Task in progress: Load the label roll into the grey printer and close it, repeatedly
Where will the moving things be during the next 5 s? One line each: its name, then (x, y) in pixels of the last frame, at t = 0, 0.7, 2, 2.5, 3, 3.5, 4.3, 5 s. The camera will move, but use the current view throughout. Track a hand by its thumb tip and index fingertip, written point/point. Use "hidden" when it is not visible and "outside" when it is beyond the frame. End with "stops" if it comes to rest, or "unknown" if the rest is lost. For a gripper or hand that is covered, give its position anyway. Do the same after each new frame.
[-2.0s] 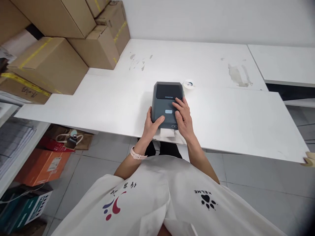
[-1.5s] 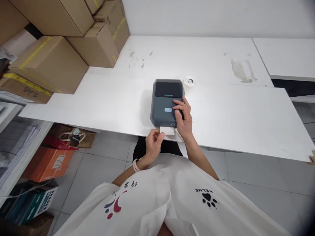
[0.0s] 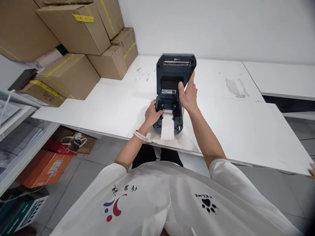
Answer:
grey label printer: (170, 100) (169, 98) (168, 95) (168, 96) (169, 97) (168, 97) (170, 110) (169, 111)
small narrow white label roll: (168, 113) (177, 113) (190, 113) stops
large wide white label roll: (187, 96) (187, 96) (173, 98) (165, 107) (168, 108) (168, 108) hidden hidden
left hand: (161, 112)/(157, 99) (157, 113)/(158, 100) (156, 113)/(156, 100) (156, 113)/(157, 101) (156, 112)/(157, 101) (164, 124)/(154, 113) (158, 113)/(153, 106) (158, 122)/(153, 115)
right hand: (180, 85)/(190, 69) (178, 118)/(172, 111) (171, 106)/(171, 92) (163, 114)/(161, 104) (158, 133)/(158, 122) (185, 94)/(188, 82) (178, 111)/(172, 105) (175, 113)/(173, 102)

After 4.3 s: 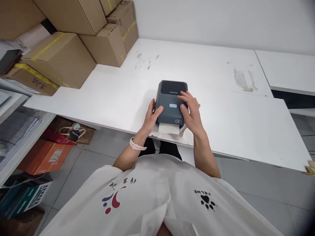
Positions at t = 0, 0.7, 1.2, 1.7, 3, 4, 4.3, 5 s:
grey label printer: (173, 103) (172, 103) (171, 103) (172, 103) (174, 100) (172, 87) stops
large wide white label roll: hidden hidden hidden hidden hidden (169, 99) (199, 84) (194, 88)
left hand: (160, 105)/(154, 97) (160, 115)/(154, 107) (166, 128)/(159, 137) (154, 118)/(153, 111) (147, 103)/(157, 97) (158, 104)/(159, 98) stops
right hand: (182, 104)/(176, 97) (178, 106)/(177, 94) (175, 111)/(170, 108) (171, 114)/(169, 111) (188, 107)/(195, 91) (167, 108)/(163, 95) (195, 97)/(191, 72) (200, 99)/(204, 86)

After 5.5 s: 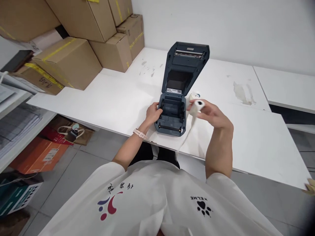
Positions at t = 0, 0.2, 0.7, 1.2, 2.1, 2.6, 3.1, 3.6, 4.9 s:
grey label printer: (174, 96) (174, 95) (173, 96) (173, 96) (174, 97) (174, 97) (173, 99) (173, 112) (173, 111)
small narrow white label roll: (197, 106) (169, 105) (168, 112) (169, 112) (169, 112) (170, 112) (170, 114) hidden hidden
left hand: (160, 111)/(161, 105) (160, 111)/(161, 105) (163, 111)/(161, 104) (164, 111)/(161, 103) (165, 111)/(161, 103) (166, 110)/(161, 103) (167, 137)/(156, 119) (151, 118)/(154, 113) (166, 135)/(163, 145)
right hand: (194, 115)/(188, 103) (173, 107)/(167, 100) (169, 121)/(164, 118) (167, 127)/(163, 121) (168, 132)/(166, 128) (169, 133)/(166, 130) (219, 29)/(206, 29) (187, 115)/(179, 110) (172, 124)/(172, 118)

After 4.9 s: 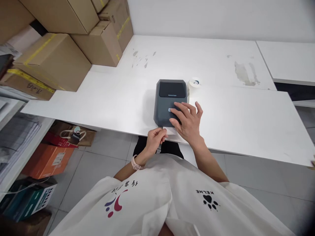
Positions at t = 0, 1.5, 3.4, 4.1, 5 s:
grey label printer: (171, 103) (170, 84) stops
small narrow white label roll: hidden (168, 102) (195, 106) stops
large wide white label roll: (194, 85) (194, 85) (205, 81) (168, 101) (170, 100)
left hand: (166, 129)/(164, 138) (160, 104)/(157, 88) (159, 105)/(157, 89) (158, 104)/(157, 89) (160, 105)/(160, 95)
right hand: (170, 116)/(170, 110) (167, 93)/(164, 95) (193, 80)/(187, 77) (165, 108)/(162, 98) (165, 123)/(160, 114)

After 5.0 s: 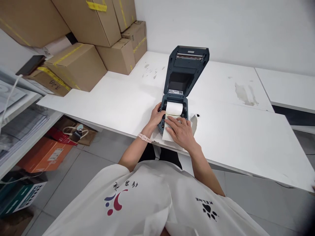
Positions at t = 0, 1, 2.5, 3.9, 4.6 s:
grey label printer: (176, 97) (176, 98) (176, 112) stops
left hand: (165, 112)/(166, 103) (167, 124)/(160, 113) (171, 135)/(167, 143) (157, 122)/(158, 115) (158, 123)/(159, 115)

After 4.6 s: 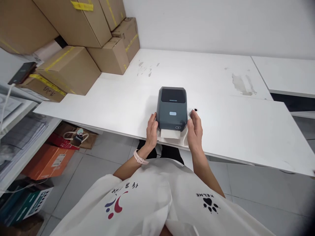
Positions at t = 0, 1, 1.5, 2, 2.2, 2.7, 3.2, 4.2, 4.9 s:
grey label printer: (172, 109) (172, 93) stops
small narrow white label roll: (195, 111) (195, 111) (195, 111) (195, 111) (195, 111) (195, 111) (178, 99) (170, 107) (170, 107)
large wide white label roll: (171, 105) (171, 105) (169, 104) (206, 88) (196, 93) (191, 97) stops
left hand: (156, 120)/(156, 113) (161, 109)/(160, 102) (160, 109)/(160, 103) (160, 109)/(160, 103) (159, 109)/(160, 103) (160, 109)/(160, 103) (160, 108)/(160, 102) (166, 107)/(161, 101) (166, 107)/(161, 101)
right hand: (189, 121)/(193, 110) (188, 64)/(199, 42) (168, 112)/(165, 100) (200, 98)/(204, 80) (192, 100)/(197, 86) (199, 111)/(200, 102) (179, 104)/(175, 99) (167, 123)/(163, 118) (163, 130)/(161, 121)

